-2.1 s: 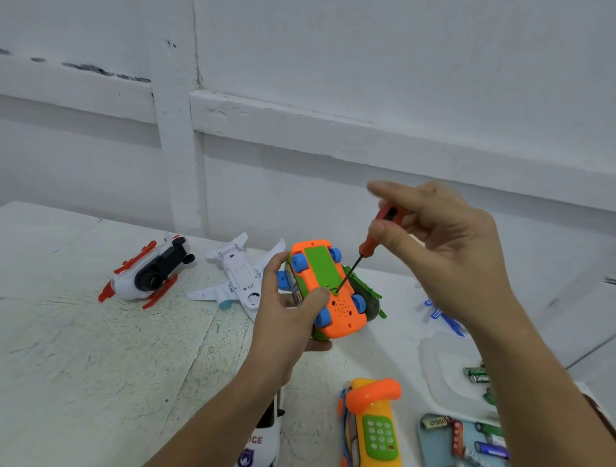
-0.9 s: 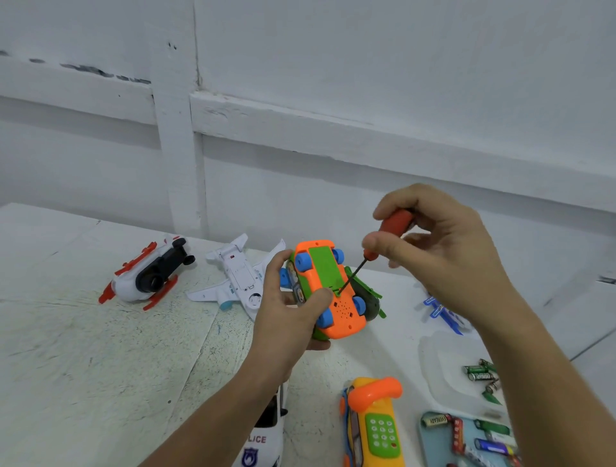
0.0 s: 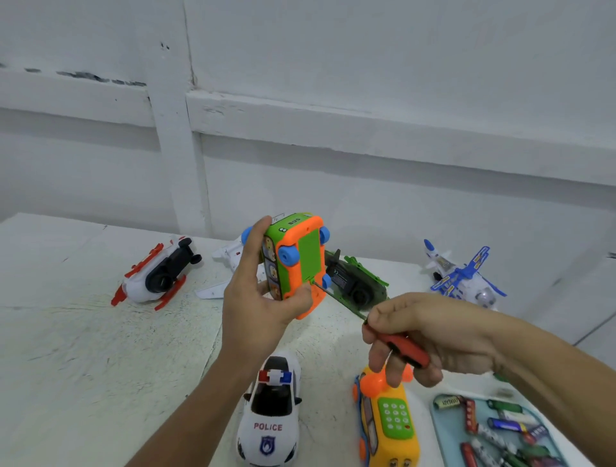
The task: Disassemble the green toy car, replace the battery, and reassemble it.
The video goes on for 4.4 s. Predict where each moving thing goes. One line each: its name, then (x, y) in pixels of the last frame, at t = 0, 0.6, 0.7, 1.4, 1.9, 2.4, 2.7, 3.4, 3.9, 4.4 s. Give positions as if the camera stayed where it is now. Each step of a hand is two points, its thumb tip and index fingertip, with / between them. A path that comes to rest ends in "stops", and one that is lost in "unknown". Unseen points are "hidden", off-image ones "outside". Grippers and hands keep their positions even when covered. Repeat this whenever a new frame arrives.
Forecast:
green and orange toy car: (295, 264) (281, 262) (281, 263) (274, 262) (276, 263) (278, 265) (278, 263) (287, 273) (294, 275) (320, 282)
red-handled screwdriver: (377, 329) (346, 319) (347, 317) (342, 304) (347, 295) (330, 295) (340, 295) (354, 295) (392, 271) (421, 194)
green battery cover: (310, 255) (297, 263) (296, 264) (289, 255) (290, 254) (292, 256) (293, 254) (300, 261) (287, 254) (310, 260)
left hand: (306, 287)/(272, 224) (293, 293)/(264, 232) (293, 294)/(263, 232) (287, 285)/(254, 226) (285, 286)/(253, 227) (288, 287)/(255, 228) (288, 287)/(256, 227) (297, 291)/(262, 234) (293, 277)/(266, 248) (317, 281)/(304, 262)
right hand: (367, 323)/(369, 344) (343, 318)/(358, 331) (343, 311)/(358, 322) (332, 311)/(351, 305) (352, 292)/(346, 298) (374, 326)/(354, 310) (354, 294)/(371, 317) (394, 328)/(369, 291) (400, 292)/(385, 273) (446, 184)/(431, 203)

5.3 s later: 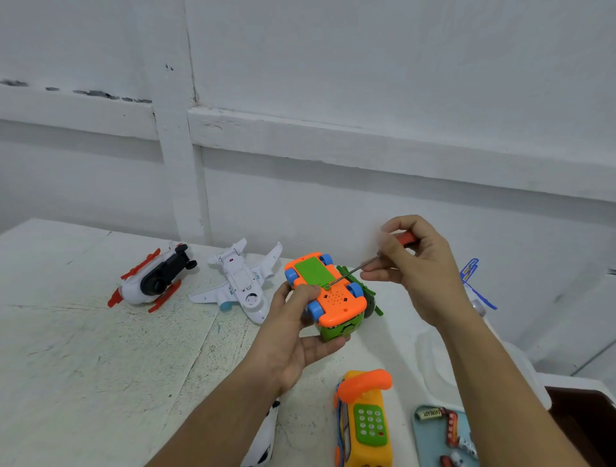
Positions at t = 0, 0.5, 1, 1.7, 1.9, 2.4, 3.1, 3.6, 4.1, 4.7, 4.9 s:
green and orange toy car: (325, 293) (338, 296) (345, 296) (358, 296) (364, 298) (364, 307) (346, 306) (346, 310) (389, 303) (455, 305) (467, 301)
red-handled screwdriver: (382, 253) (397, 259) (410, 308) (455, 254) (428, 290) (415, 317) (447, 342) (411, 389) (485, 281) (548, 269) (547, 274)
green battery cover: (316, 272) (325, 275) (332, 276) (343, 274) (351, 277) (354, 288) (386, 310) (373, 360) (374, 369) stops
red-orange battery: hidden hidden hidden hidden hidden hidden (347, 290) (346, 292) (392, 285) (458, 290) (469, 286)
red-orange battery: hidden hidden hidden hidden hidden hidden (341, 293) (339, 295) (383, 286) (449, 290) (460, 286)
left hand: (323, 288)/(319, 276) (336, 290)/(334, 283) (348, 291)/(347, 289) (357, 294)/(334, 273) (366, 300)/(334, 269) (370, 310)/(333, 273) (355, 313)/(311, 274) (355, 324)/(313, 277) (388, 313)/(363, 266) (456, 315)/(438, 265) (471, 309)/(453, 265)
right hand: (380, 235)/(381, 230) (375, 269)/(401, 253) (400, 348)/(388, 337) (424, 268)/(443, 228) (406, 278)/(384, 239) (370, 296)/(374, 282) (403, 325)/(401, 311) (395, 381)/(393, 353) (482, 262)/(482, 251) (560, 260)/(544, 269) (548, 268)/(530, 264)

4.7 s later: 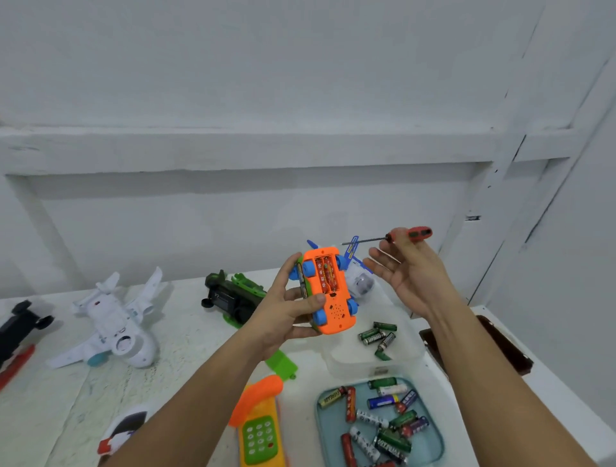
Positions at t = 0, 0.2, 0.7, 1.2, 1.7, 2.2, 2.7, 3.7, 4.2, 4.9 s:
green and orange toy car: (326, 290) (337, 282) (358, 285) (366, 295) (354, 301) (356, 303) (355, 305) (353, 302) (345, 298) (352, 309)
red-handled screwdriver: (390, 237) (392, 241) (408, 264) (421, 285) (433, 280) (401, 265) (392, 248) (401, 266) (453, 366) (452, 356)
red-orange battery: (330, 273) (335, 268) (343, 268) (349, 277) (361, 312) (400, 342) stops
red-orange battery: (322, 275) (332, 269) (346, 269) (355, 280) (357, 286) (358, 288) (358, 292) (440, 394) hidden hidden
left hand: (326, 300)/(307, 255) (340, 290)/(321, 251) (359, 293)/(341, 260) (368, 298)/(348, 274) (363, 308)/(333, 267) (362, 309)/(334, 270) (360, 312)/(335, 274) (357, 306)/(333, 272) (351, 304)/(321, 272) (359, 315)/(329, 284)
right hand: (396, 228)/(388, 237) (391, 236)/(379, 235) (397, 261)/(391, 268) (408, 283)/(400, 285) (423, 272)/(417, 280) (393, 260)/(386, 267) (385, 246)/(380, 257) (395, 261)/(392, 278) (447, 373)/(437, 354) (444, 357)/(440, 366)

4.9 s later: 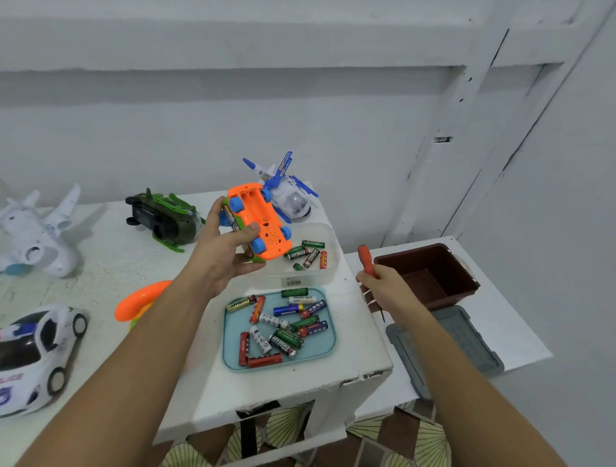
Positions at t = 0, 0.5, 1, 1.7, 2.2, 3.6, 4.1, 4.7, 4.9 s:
green and orange toy car: (257, 222) (260, 233) (259, 254) (264, 243) (258, 246) (255, 236) (229, 236) (219, 240) (216, 245)
red-handled screwdriver: (371, 272) (372, 275) (351, 309) (351, 330) stops
red-orange battery: hidden hidden hidden hidden hidden (340, 217) (286, 253) (284, 259) (284, 259)
left hand: (259, 227)/(236, 197) (260, 237)/(229, 210) (261, 261)/(227, 228) (267, 251)/(229, 227) (262, 254)/(231, 237) (254, 239)/(218, 216) (231, 236)/(199, 212) (217, 244)/(186, 213) (214, 250)/(186, 217)
right hand: (360, 272)/(356, 281) (363, 278)/(368, 289) (342, 314)/(349, 298) (375, 306)/(374, 310) (374, 372)/(372, 356) (341, 231)/(337, 211) (304, 251)/(286, 248) (308, 246)/(304, 242) (330, 253)/(325, 251)

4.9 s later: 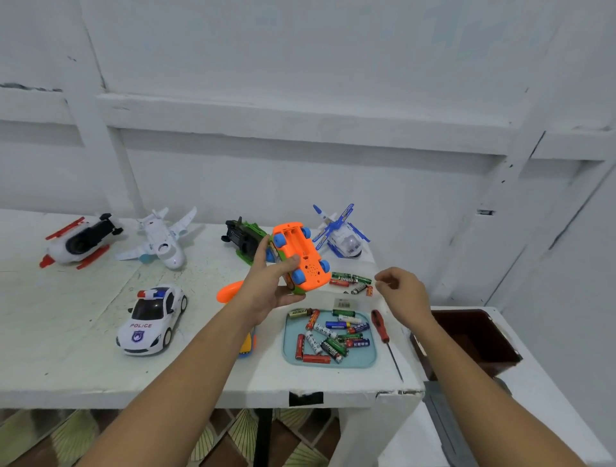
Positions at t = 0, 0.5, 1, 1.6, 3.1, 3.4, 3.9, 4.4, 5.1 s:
green and orange toy car: (300, 256) (303, 268) (310, 284) (311, 300) (312, 308) (320, 309) (324, 306) (299, 267) (219, 229)
dark blue and red battery: (358, 328) (358, 328) (350, 300) (310, 283) (304, 294) (313, 296) (316, 293) (289, 256) (212, 220)
dark blue and red battery: (357, 343) (357, 343) (357, 343) hidden (356, 300) (329, 287) (324, 290) (297, 253) (218, 216)
left hand: (301, 258)/(282, 235) (303, 271)/(282, 246) (310, 292)/(284, 260) (311, 311)/(290, 274) (310, 320)/(285, 281) (319, 320)/(294, 281) (323, 316)/(298, 277) (298, 277)/(272, 243) (216, 235)/(195, 209)
right hand: (379, 282)/(375, 280) (365, 321)/(348, 323) (355, 302)/(344, 294) (315, 289)/(315, 278) (357, 296)/(355, 296) (332, 282)/(331, 276) (322, 280)/(326, 278) (315, 239)/(309, 239) (274, 283)/(272, 280)

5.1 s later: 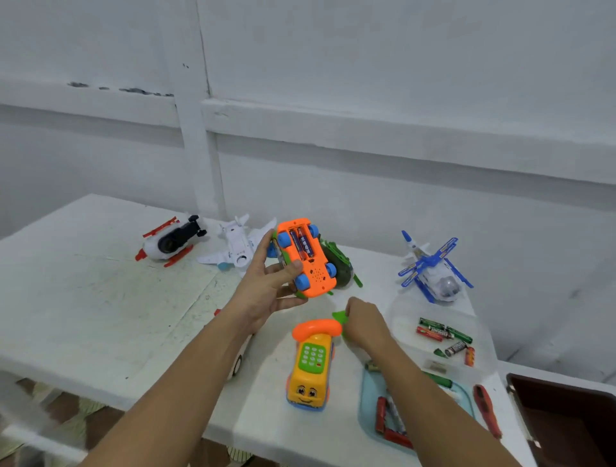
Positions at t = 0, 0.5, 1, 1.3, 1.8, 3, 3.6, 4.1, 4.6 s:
green and orange toy car: (304, 257) (311, 262) (328, 264) (335, 264) (353, 266) (405, 303) (402, 310) (392, 305) (394, 304)
red-handled screwdriver: (494, 428) hidden hidden hidden hidden (489, 427) (496, 280) (466, 276) (466, 275)
green battery cover: (340, 318) (358, 254) (332, 247) (339, 248) (352, 248) (403, 283) (398, 289) (387, 284) (390, 283)
left hand: (301, 264)/(281, 231) (306, 271)/(295, 234) (324, 273)/(311, 231) (330, 273)/(316, 231) (347, 272)/(334, 237) (403, 303)/(388, 277) (400, 310)/(379, 284) (390, 306)/(370, 282) (394, 303)/(373, 279)
right hand: (352, 319)/(349, 314) (356, 264)/(369, 249) (334, 255)/(339, 237) (342, 254)/(346, 237) (350, 250)/(368, 243) (481, 415)/(493, 416) (507, 274)/(501, 279) (472, 271)/(475, 266) (471, 270)/(474, 264)

